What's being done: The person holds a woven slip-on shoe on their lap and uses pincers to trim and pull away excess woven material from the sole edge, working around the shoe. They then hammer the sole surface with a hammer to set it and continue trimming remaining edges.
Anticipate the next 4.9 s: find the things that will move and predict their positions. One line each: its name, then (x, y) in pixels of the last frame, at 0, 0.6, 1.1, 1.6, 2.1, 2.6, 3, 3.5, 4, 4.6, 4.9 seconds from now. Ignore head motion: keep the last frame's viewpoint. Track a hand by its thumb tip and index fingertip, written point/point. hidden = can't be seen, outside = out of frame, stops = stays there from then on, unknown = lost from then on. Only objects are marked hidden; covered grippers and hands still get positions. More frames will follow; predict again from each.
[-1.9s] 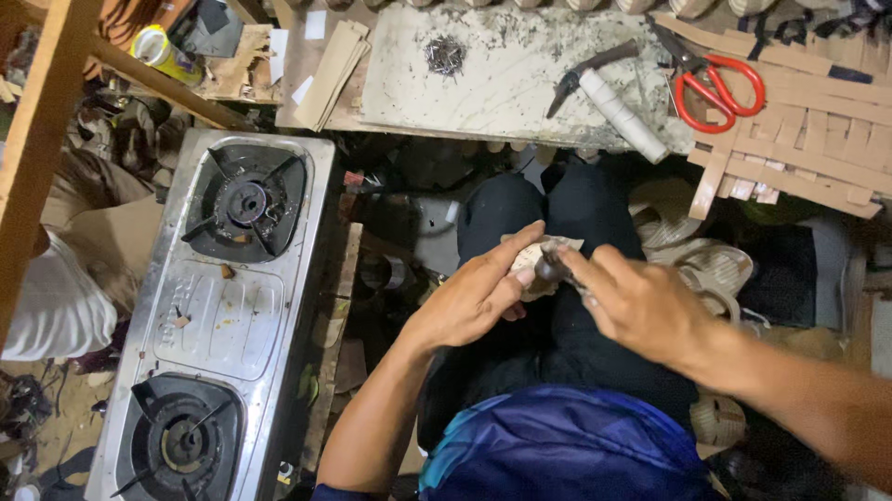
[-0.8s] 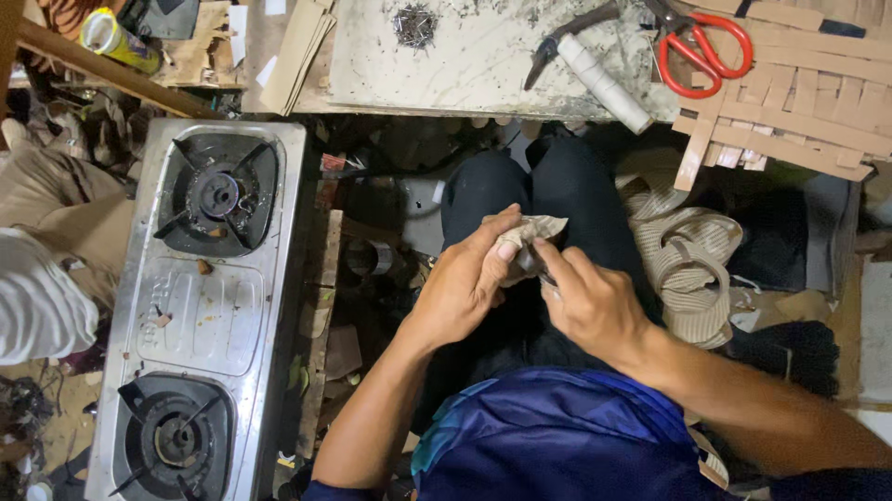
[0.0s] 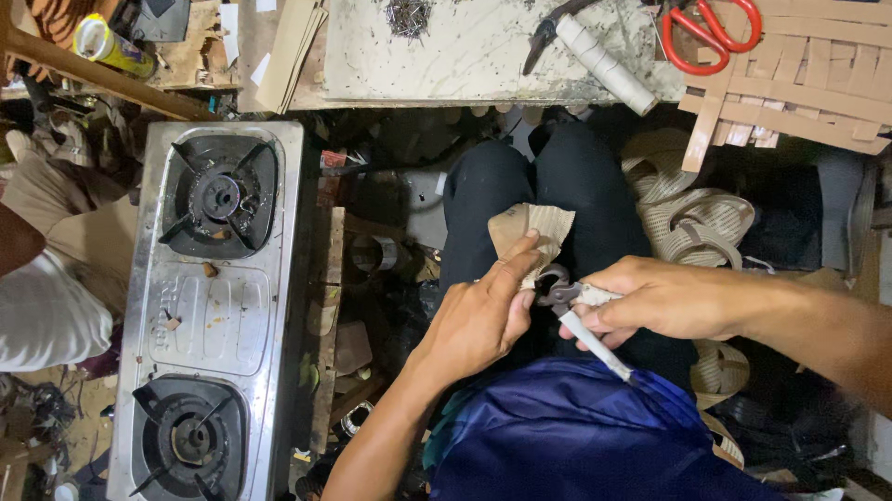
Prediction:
metal pincers with white wrapped handles: (583, 312) (590, 288) (591, 296) (593, 296) (598, 291) (597, 290) (595, 294) (555, 292) (568, 311) (572, 300) (554, 300)
left hand: (525, 298)/(531, 255) (533, 291)/(535, 240) (542, 296)/(542, 242) (542, 289)/(539, 239) (553, 293)/(548, 239) (552, 291)/(548, 238) (553, 291)/(548, 236) (518, 274)/(520, 231) (520, 288)/(522, 244) (531, 290)/(534, 235) (519, 275)/(524, 236)
right hand: (590, 321)/(563, 331) (603, 318)/(566, 285) (625, 322)/(572, 272) (596, 314)/(559, 274) (619, 323)/(577, 264) (615, 325)/(573, 265) (614, 326)/(574, 263) (566, 311)/(556, 263) (566, 330)/(557, 324) (574, 313)/(561, 272) (551, 302)/(549, 267)

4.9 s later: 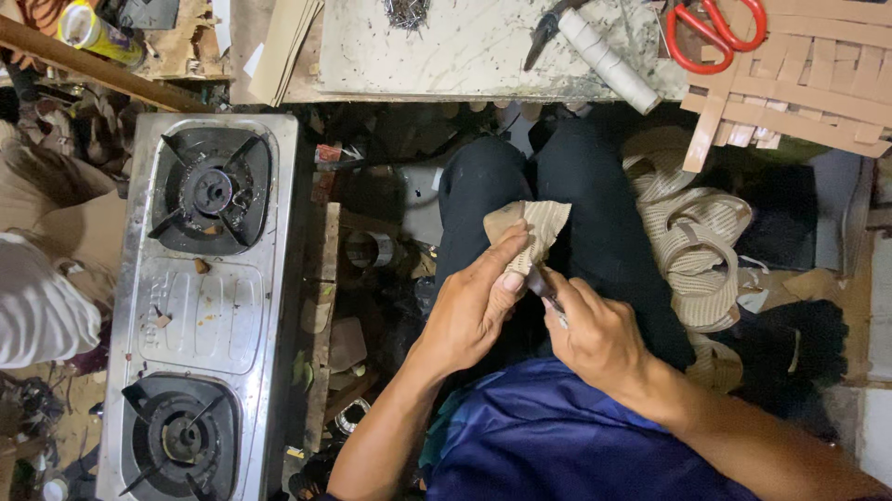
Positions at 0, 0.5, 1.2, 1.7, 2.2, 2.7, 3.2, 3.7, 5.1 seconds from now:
beige woven slip-on shoe: (528, 237) (528, 240) (525, 231) (525, 231) (520, 238) (521, 234) (519, 239) (524, 237) (519, 274)
metal pincers with white wrapped handles: (552, 301) (567, 327) (560, 304) (549, 304) (625, 298) (541, 288) (557, 313) (570, 316) (486, 22)
left hand: (518, 276)/(524, 236) (514, 299)/(523, 257) (512, 280)/(516, 239) (506, 273)/(513, 237) (489, 270)/(495, 233) (481, 264)/(486, 228) (487, 270)/(487, 231) (504, 277)/(505, 234) (477, 218)/(495, 206)
right hand: (549, 302)/(548, 267) (567, 342)/(544, 334) (550, 315)/(543, 296) (550, 315)/(563, 315) (593, 297)/(576, 271) (529, 302)/(540, 311) (556, 330)/(554, 333) (568, 321)/(546, 315) (494, 47)/(497, 36)

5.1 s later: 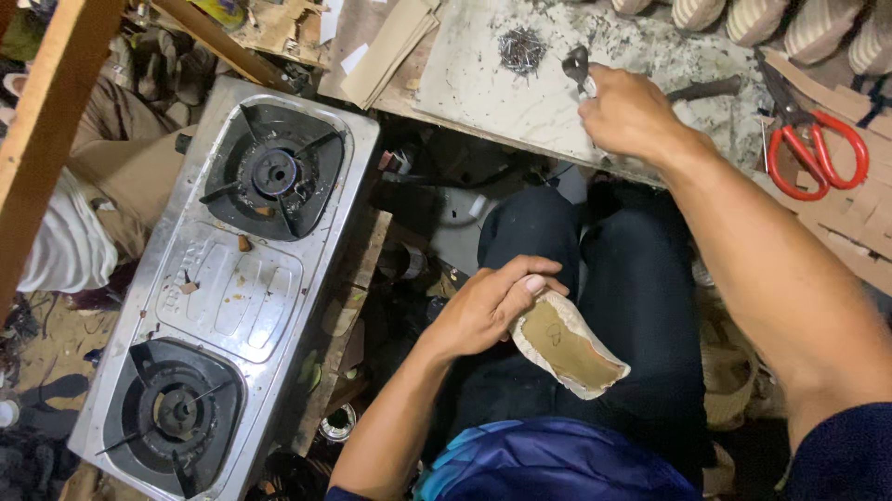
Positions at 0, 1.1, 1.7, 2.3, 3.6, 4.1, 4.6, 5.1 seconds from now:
beige woven slip-on shoe: (564, 344) (571, 302) (572, 308) stops
metal pincers with white wrapped handles: (584, 84) (574, 110) stops
hammer with white wrapped handle: (697, 93) (884, 276) (819, 370) (711, 264) (798, 295) (824, 329) (749, 210) (702, 164)
left hand: (537, 279)/(554, 268) (587, 204)/(611, 241) (589, 204)/(613, 243) (579, 198)/(612, 243) (576, 196)/(627, 220) (576, 197)/(623, 224) (602, 205)/(630, 227) (612, 222)/(630, 226)
right hand: (582, 106)/(587, 96) (862, 264)/(866, 244) (702, 318)/(702, 311) (692, 299)/(705, 273) (728, 316)/(750, 281) (762, 348)/(777, 302) (716, 244)/(737, 217) (683, 205)/(723, 164)

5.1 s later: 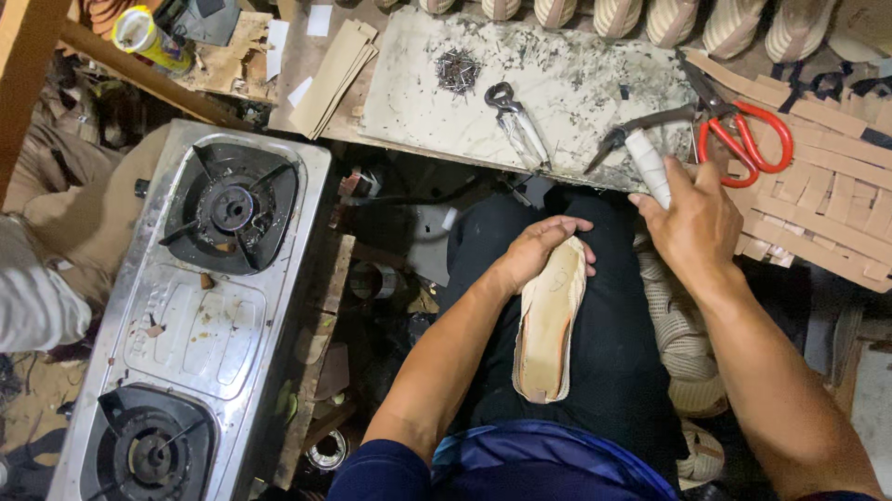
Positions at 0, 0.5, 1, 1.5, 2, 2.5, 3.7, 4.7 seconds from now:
right hand: (636, 202)/(668, 159) (567, 277)/(583, 248) (567, 265)/(572, 243) (575, 263)/(579, 244) (574, 262)/(576, 243) (575, 262)/(578, 244) stops

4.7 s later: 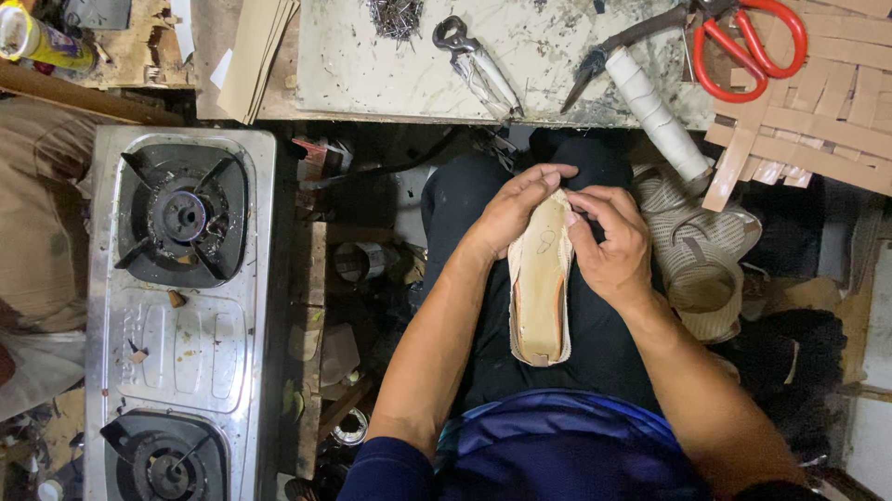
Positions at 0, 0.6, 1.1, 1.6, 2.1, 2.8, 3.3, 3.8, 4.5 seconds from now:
left hand: (555, 178)/(576, 174) (556, 178)/(577, 174) (555, 179)/(576, 174) (554, 180)/(576, 174) (554, 177)/(577, 173) (551, 178)/(572, 174) (544, 174)/(568, 172) (536, 161)/(567, 169) (525, 211)/(534, 187)
right hand: (570, 216)/(573, 196) (574, 216)/(575, 196) (572, 216)/(575, 196) (573, 216)/(576, 197) (572, 214)/(576, 196) (572, 214)/(575, 197) (572, 209)/(574, 194) (589, 202)/(590, 191) (583, 225)/(584, 212)

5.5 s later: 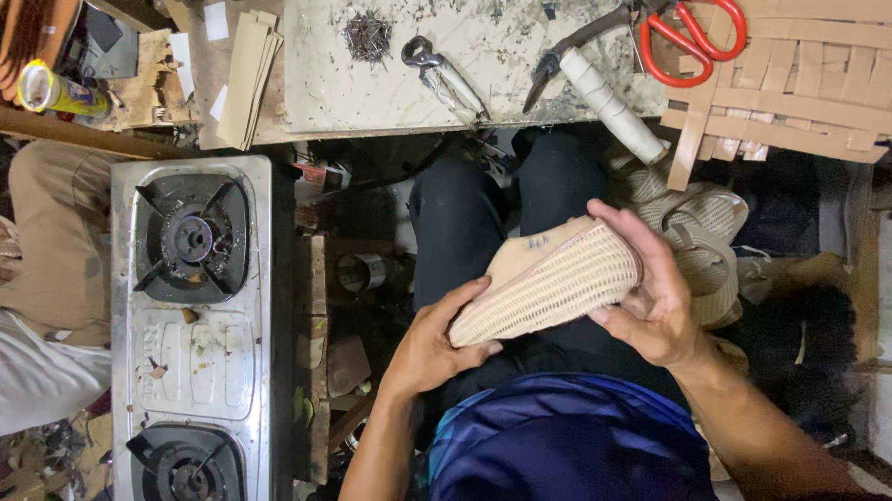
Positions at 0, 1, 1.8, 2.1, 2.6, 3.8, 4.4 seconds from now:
beige woven slip-on shoe: (549, 281) (509, 221) (515, 224) (516, 219) (518, 218) (517, 216) (528, 213)
metal pincers with white wrapped handles: (445, 79) (445, 79) (450, 80) (470, 54) (557, 257) (532, 269) (545, 267)
left hand: (494, 352)/(486, 283) (482, 262)/(471, 204) (490, 248)/(477, 213) (482, 236)/(478, 209) (487, 256)/(480, 218) (488, 259)/(484, 225) (506, 253)/(522, 212)
right hand: (598, 315)/(620, 218) (629, 168)/(643, 112) (457, 121)/(466, 79) (484, 64)/(474, 40) (559, 286)/(564, 292) (536, 277)/(532, 255) (559, 281)/(547, 244)

